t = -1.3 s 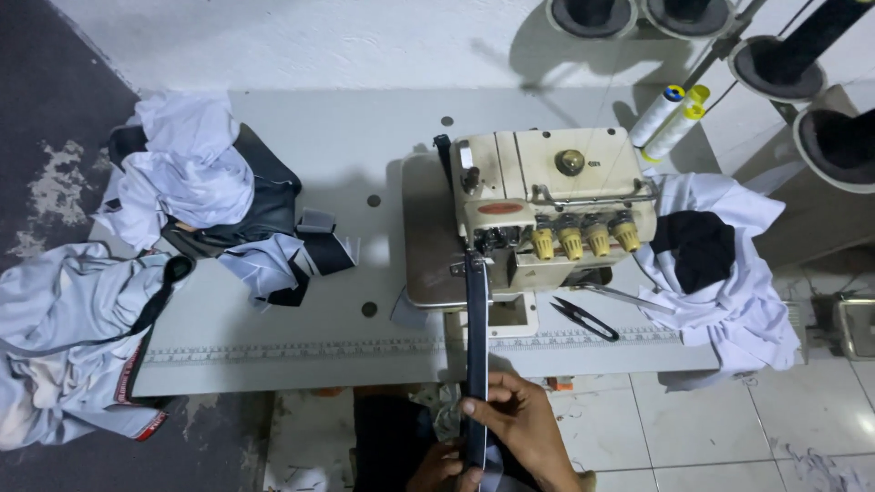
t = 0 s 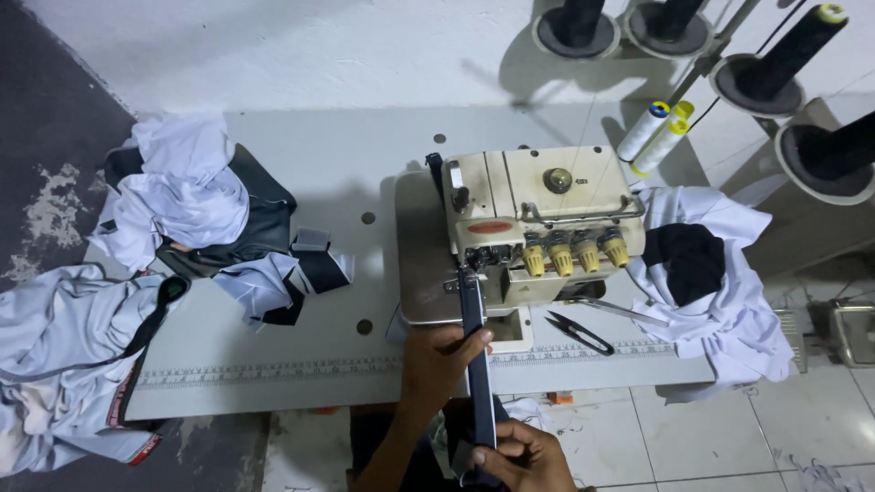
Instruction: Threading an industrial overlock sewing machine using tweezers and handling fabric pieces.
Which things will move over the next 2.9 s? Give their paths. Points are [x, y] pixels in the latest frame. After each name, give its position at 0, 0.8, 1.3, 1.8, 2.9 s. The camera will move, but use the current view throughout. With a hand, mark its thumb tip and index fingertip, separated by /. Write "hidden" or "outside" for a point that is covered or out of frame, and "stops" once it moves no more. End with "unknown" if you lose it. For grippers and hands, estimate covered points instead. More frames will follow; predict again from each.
dark fabric strip with white edge: [479, 376] [472, 337] [471, 385] [474, 390] [478, 378]
left hand: [488, 334]/[489, 352] [476, 368]/[481, 344] outside outside [493, 337]/[494, 340]
right hand: [473, 451]/[474, 442] [470, 359]/[471, 357] [446, 413]/[450, 405] [465, 432]/[463, 432] [469, 423]/[467, 419]

